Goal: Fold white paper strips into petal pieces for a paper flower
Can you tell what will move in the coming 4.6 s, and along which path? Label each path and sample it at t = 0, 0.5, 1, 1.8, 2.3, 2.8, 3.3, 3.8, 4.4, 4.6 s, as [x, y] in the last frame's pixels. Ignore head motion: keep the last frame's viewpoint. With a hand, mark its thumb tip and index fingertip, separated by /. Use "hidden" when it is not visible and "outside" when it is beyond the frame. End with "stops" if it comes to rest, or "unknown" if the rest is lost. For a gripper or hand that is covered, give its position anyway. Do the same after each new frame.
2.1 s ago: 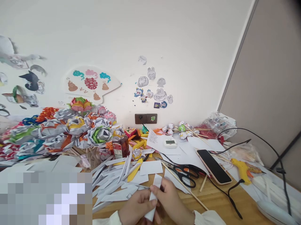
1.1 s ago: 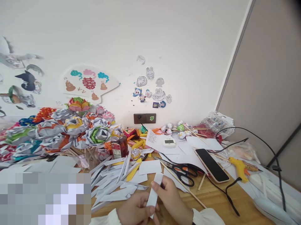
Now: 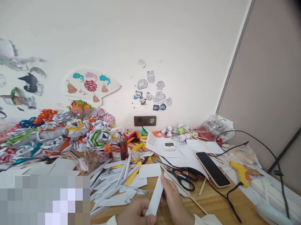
white paper strip: [155, 198] [154, 194] [151, 172] [142, 181] [144, 181] [148, 182] [150, 183] [153, 181] [148, 181] [148, 181]
left hand: [159, 216]/[156, 220] [156, 206]/[151, 209] [140, 178]/[139, 185] [148, 186]/[149, 192] [147, 185]/[146, 196] [146, 182]/[147, 193] [150, 188]/[150, 196] [152, 204]/[153, 195] [153, 196]/[152, 195] [152, 193]/[150, 194]
right hand: [161, 176]/[163, 191] [163, 172]/[162, 183] [166, 170]/[167, 181] [149, 199]/[145, 189] [149, 203]/[145, 200] [151, 199]/[152, 201] [152, 192]/[153, 191] [154, 190]/[154, 188] [151, 193]/[152, 192] [150, 193]/[152, 192]

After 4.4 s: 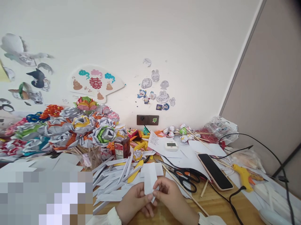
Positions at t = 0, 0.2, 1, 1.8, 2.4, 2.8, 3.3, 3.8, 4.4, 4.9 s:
left hand: [155, 195]/[154, 193] [155, 192]/[152, 193] [154, 190]/[150, 192] [154, 193]/[152, 193] [154, 191]/[149, 194] [155, 190]/[150, 195] [154, 189]/[151, 198] [153, 187]/[151, 200] [154, 190]/[152, 202] [154, 190]/[151, 201]
right hand: [153, 192]/[154, 190] [152, 192]/[153, 191] [151, 191]/[152, 189] [154, 195]/[153, 187] [153, 196]/[153, 185] [153, 197]/[153, 186] [151, 203]/[150, 188] [150, 195]/[151, 185] [149, 203]/[150, 185] [154, 189]/[151, 184]

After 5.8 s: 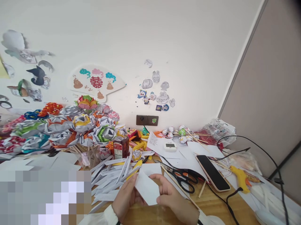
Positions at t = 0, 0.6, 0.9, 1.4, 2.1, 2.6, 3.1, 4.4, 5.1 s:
white paper strip: [147, 186] [146, 179] [148, 180] [150, 181] [150, 185] [149, 185] [148, 186] [150, 185] [150, 185]
left hand: [141, 175]/[144, 180] [149, 186]/[143, 189] [150, 186]/[145, 186] [150, 186]/[145, 189] [153, 201]/[152, 186] [151, 191]/[147, 191] [153, 191]/[148, 192] [154, 196]/[149, 193] [154, 195]/[150, 193]
right hand: [156, 203]/[151, 181] [159, 183]/[156, 176] [151, 199]/[147, 195] [152, 192]/[152, 189] [152, 197]/[151, 192] [151, 198]/[149, 190] [148, 196]/[149, 192] [151, 193]/[151, 188] [152, 193]/[151, 188]

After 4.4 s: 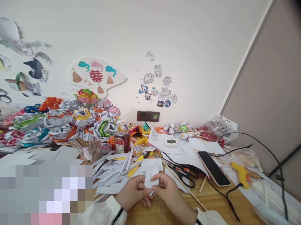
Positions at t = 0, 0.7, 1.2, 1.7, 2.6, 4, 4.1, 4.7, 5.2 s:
left hand: [155, 190]/[150, 187] [156, 189]/[151, 187] [155, 191]/[151, 175] [156, 194]/[152, 178] [154, 185]/[148, 171] [153, 184]/[151, 190] [152, 185]/[151, 191] [148, 177]/[146, 178] [148, 177]/[144, 179]
right hand: [152, 187]/[152, 182] [153, 187]/[152, 182] [152, 187]/[152, 181] [154, 186]/[153, 180] [153, 184]/[152, 179] [168, 170]/[163, 165] [166, 173]/[160, 172] [161, 179]/[158, 176] [159, 180]/[157, 183]

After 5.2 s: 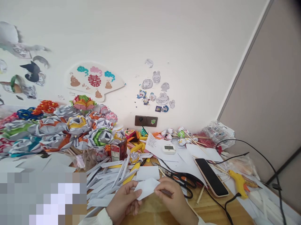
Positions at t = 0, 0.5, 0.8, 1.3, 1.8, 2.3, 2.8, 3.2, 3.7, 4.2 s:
white paper strip: [146, 188] [149, 180] [150, 181] [149, 180] [149, 182] [148, 184] [150, 180] [149, 180] [147, 187] [147, 189]
left hand: [144, 188]/[141, 190] [142, 188]/[141, 184] [142, 190]/[141, 188] [142, 187]/[141, 191] [144, 187]/[140, 191] [144, 187]/[137, 182] [145, 188]/[136, 188] [144, 187]/[139, 191] [147, 191]/[139, 183] [150, 195]/[147, 194]
right hand: [156, 191]/[154, 194] [157, 187]/[155, 187] [158, 187]/[156, 188] [157, 186]/[156, 189] [155, 186]/[155, 189] [155, 188]/[157, 182] [156, 185]/[159, 179] [154, 185]/[157, 180] [154, 188]/[156, 182] [149, 197]/[151, 180]

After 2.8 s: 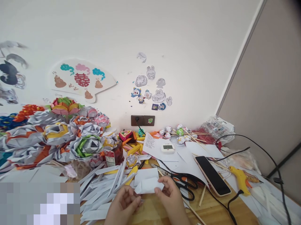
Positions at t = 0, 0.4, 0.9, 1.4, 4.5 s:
white paper strip: [149, 186] [147, 187] [145, 194] [145, 197] [144, 199]
left hand: [143, 197]/[133, 197] [141, 195]/[137, 200] [144, 199]/[136, 191] [149, 204]/[146, 202] [140, 191]/[140, 197]
right hand: [155, 191]/[158, 184] [153, 192]/[156, 185] [153, 194]/[155, 187] [148, 205]/[150, 185] [154, 197]/[150, 194]

